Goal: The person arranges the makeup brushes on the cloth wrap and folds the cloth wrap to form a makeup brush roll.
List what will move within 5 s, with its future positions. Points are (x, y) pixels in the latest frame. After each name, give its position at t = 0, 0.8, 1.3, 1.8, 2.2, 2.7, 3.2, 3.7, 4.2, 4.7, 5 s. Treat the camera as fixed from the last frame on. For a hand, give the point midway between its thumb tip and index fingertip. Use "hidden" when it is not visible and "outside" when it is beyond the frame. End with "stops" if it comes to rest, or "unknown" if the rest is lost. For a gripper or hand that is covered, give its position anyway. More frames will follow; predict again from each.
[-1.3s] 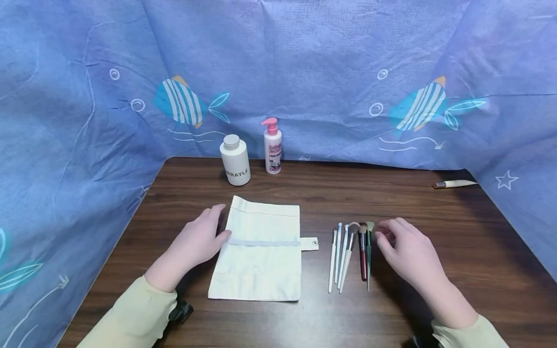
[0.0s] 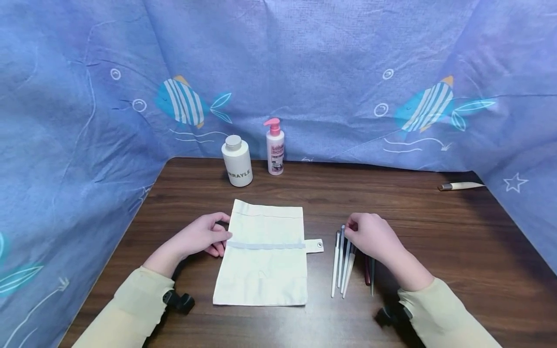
white makeup brush with small dark tip: (335, 264) (335, 267) (341, 270) (345, 266) (337, 256) (321, 233) (309, 228) (308, 218) (307, 218) (303, 224) (300, 230)
right hand: (349, 232) (337, 243) (340, 245) (338, 239) (330, 227) (320, 208) (311, 202) (316, 194) (315, 195) (308, 201) (304, 206)

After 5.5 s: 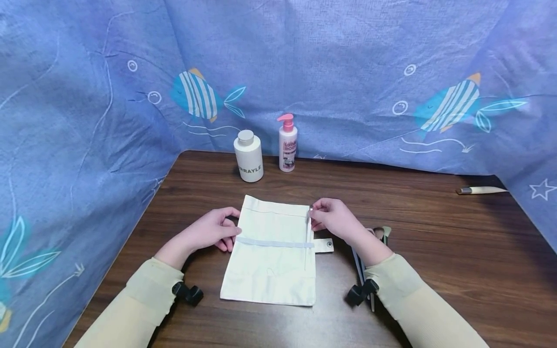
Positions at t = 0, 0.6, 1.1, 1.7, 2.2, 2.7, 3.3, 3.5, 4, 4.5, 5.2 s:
white makeup brush with small dark tip: (307, 238) (307, 244) (307, 248) stops
right hand: (310, 214) (309, 222) (308, 226) (307, 230) (307, 226) (314, 218) (351, 226) (353, 227) (352, 240) (350, 243) (349, 227)

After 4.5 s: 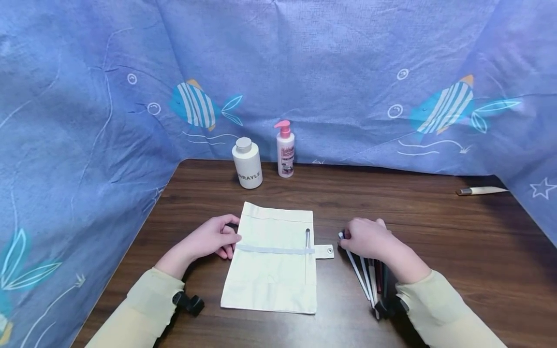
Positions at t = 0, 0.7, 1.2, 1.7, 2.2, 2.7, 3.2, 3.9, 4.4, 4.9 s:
slim pale blue makeup brush: (354, 266) (349, 254) (347, 246) (342, 240) (338, 239) (332, 234) (318, 228) (311, 221) (310, 221) (306, 226)
right hand: (350, 246) (347, 230) (345, 224) (340, 216) (336, 217) (330, 212) (319, 206) (317, 204) (318, 203) (314, 209)

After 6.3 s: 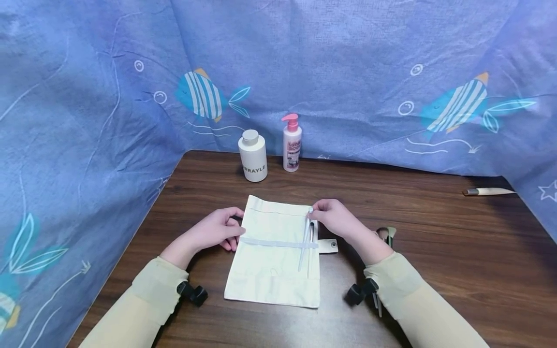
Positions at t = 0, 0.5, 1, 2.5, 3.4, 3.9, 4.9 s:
slim pale blue makeup brush: (305, 239) (304, 242) (303, 247) stops
right hand: (310, 217) (309, 215) (308, 222) (305, 227) (306, 221) (317, 213) (359, 235)

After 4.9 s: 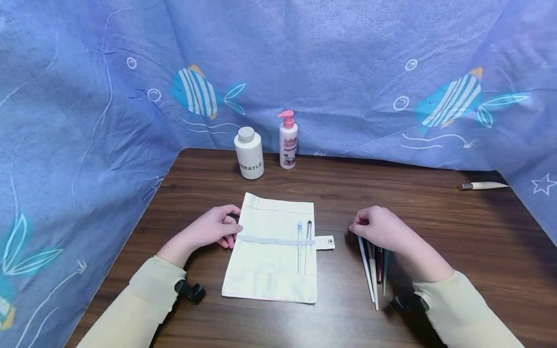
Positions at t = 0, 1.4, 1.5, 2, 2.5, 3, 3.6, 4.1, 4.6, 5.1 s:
pale blue makeup brush with fluffy tip: (366, 266) (364, 264) (364, 264) (364, 264) (362, 262) (353, 253) (341, 244) (338, 238) (335, 239) (333, 240)
right hand: (355, 231) (364, 246) (363, 247) (363, 246) (361, 243) (353, 234) (345, 227) (339, 223) (336, 221) (334, 220)

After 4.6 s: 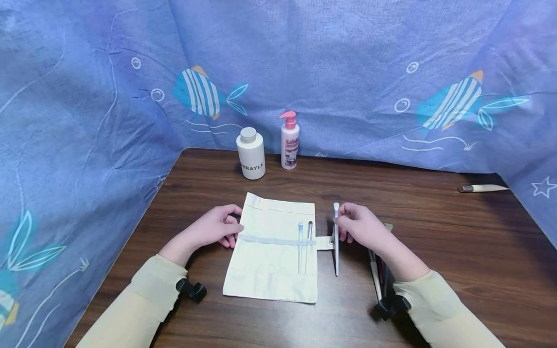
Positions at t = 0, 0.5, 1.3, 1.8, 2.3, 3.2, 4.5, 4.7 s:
pale blue makeup brush with fluffy tip: (336, 239) (334, 240) (323, 239) (316, 237) (309, 233) (308, 217) (302, 214) (301, 215)
right hand: (337, 221) (335, 221) (323, 220) (317, 218) (313, 212) (319, 203) (309, 202) (307, 203)

